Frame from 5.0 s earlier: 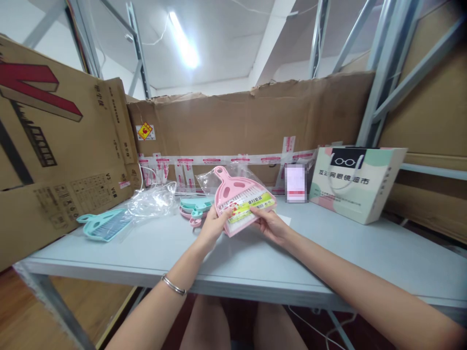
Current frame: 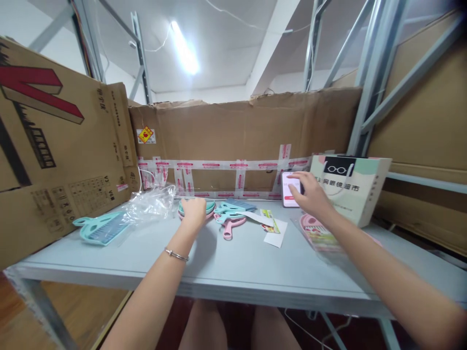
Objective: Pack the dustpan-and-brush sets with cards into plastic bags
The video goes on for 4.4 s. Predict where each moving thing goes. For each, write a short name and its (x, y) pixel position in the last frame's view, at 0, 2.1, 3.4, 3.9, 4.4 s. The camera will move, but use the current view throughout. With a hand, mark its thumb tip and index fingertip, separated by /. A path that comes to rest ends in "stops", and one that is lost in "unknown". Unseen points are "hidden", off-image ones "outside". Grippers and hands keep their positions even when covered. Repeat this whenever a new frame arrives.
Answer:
teal dustpan: hidden (224, 194) (232, 214) (238, 215) (240, 226)
teal hand brush: (235, 209) hidden (232, 212) (239, 213) (240, 223)
right hand: (291, 185)/(287, 178) (253, 195)/(247, 193) (240, 198)/(234, 194) (243, 193)/(249, 184) (238, 203)/(236, 206)

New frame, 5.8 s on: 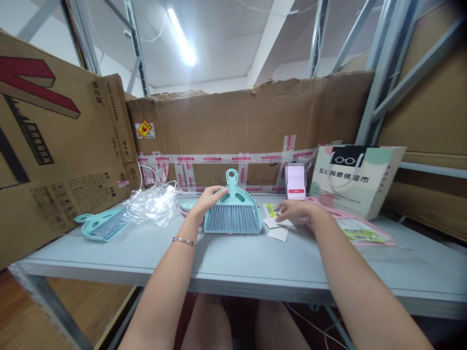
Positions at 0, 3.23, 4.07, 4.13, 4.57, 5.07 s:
teal dustpan: (232, 209) (241, 188) (243, 189) (244, 189) (234, 199) (243, 194)
teal hand brush: (232, 206) (238, 182) (240, 183) (241, 183) (228, 193) (240, 186)
colorful label card: (273, 211) (247, 195) (248, 194) (249, 194) (242, 201) (248, 196)
clear plastic bag: hidden (155, 203) (152, 204) (152, 203) (182, 186) (227, 167)
left hand: (229, 189)/(231, 192) (237, 192)/(225, 174) (167, 199)/(166, 191) (162, 199)/(165, 196) (191, 180)/(192, 181) (231, 180)/(233, 178)
right hand: (280, 219)/(277, 211) (255, 189)/(268, 192) (249, 196)/(250, 192) (250, 195)/(250, 192) (245, 201)/(244, 199) (249, 198)/(250, 195)

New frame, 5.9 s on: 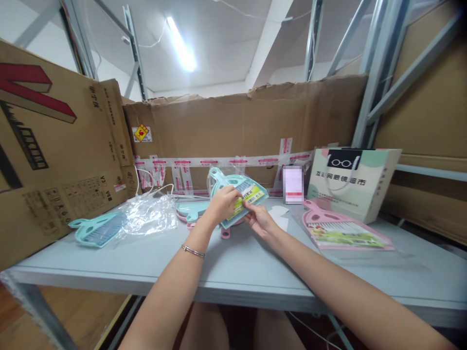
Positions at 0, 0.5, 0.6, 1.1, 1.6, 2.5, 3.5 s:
teal dustpan: (239, 196) (240, 194) (240, 194) (233, 200) (232, 205) (238, 193) (236, 187)
teal hand brush: (236, 189) (237, 187) (237, 187) (231, 194) (230, 200) (236, 188) (236, 181)
colorful label card: (247, 199) (246, 198) (246, 199) (234, 208) (232, 206) (237, 196) (236, 197)
clear plastic bag: (226, 184) (230, 186) (230, 187) (227, 197) (229, 203) (237, 195) (234, 189)
left hand: (237, 196)/(242, 199) (236, 192)/(232, 187) (240, 206)/(234, 193) (224, 213)/(223, 199) (220, 201)/(220, 202) (219, 209)/(225, 189) unknown
right hand: (243, 202)/(243, 198) (246, 199)/(247, 194) (244, 200)/(245, 195) (249, 201)/(249, 200) (247, 203)/(245, 201) (253, 203)/(253, 198) (251, 197)/(259, 183)

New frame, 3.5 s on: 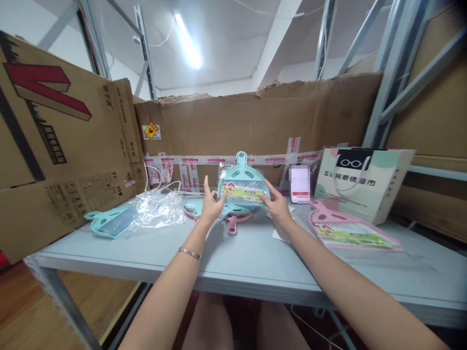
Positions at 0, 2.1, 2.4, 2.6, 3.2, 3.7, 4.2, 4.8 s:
teal dustpan: (243, 185) (359, 228) stops
teal hand brush: (243, 179) (352, 220) stops
colorful label card: (243, 194) (363, 236) stops
clear plastic bag: (242, 187) (363, 235) stops
teal dustpan: (194, 204) (194, 204) (194, 204) (199, 203) (217, 188) (257, 192) (238, 187) (227, 187)
teal hand brush: (233, 209) (233, 209) (233, 209) (233, 209) (233, 209) (233, 209) (234, 215) (262, 193)
right hand: (258, 195)/(265, 181) (252, 203)/(251, 204) (254, 201)/(253, 203) (255, 201)/(254, 203) (260, 196)/(258, 200) (262, 192)/(259, 191) (243, 216)/(238, 209) (277, 189)/(276, 183)

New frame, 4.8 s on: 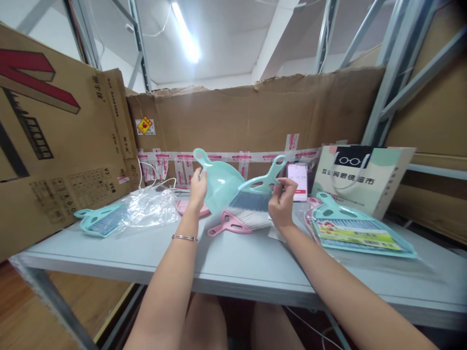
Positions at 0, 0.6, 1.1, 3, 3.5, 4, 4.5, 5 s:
teal dustpan: (221, 185) (242, 207) (245, 211) (228, 212) (229, 215) (231, 209) (232, 199) (234, 190)
teal hand brush: (257, 192) (243, 204) (244, 207) (226, 209) (228, 211) (230, 205) (230, 190) (231, 182)
colorful label card: hidden hidden hidden hidden (275, 203) (274, 176) (235, 202) (237, 195)
left hand: (207, 171)/(206, 166) (248, 196)/(249, 189) (245, 194)/(247, 193) (229, 194)/(228, 197) (228, 196)/(225, 196) (228, 197)/(226, 199) (227, 185)/(230, 188) (230, 195)/(229, 181)
right hand: (274, 187)/(272, 181) (256, 191)/(254, 190) (251, 193)/(251, 188) unknown

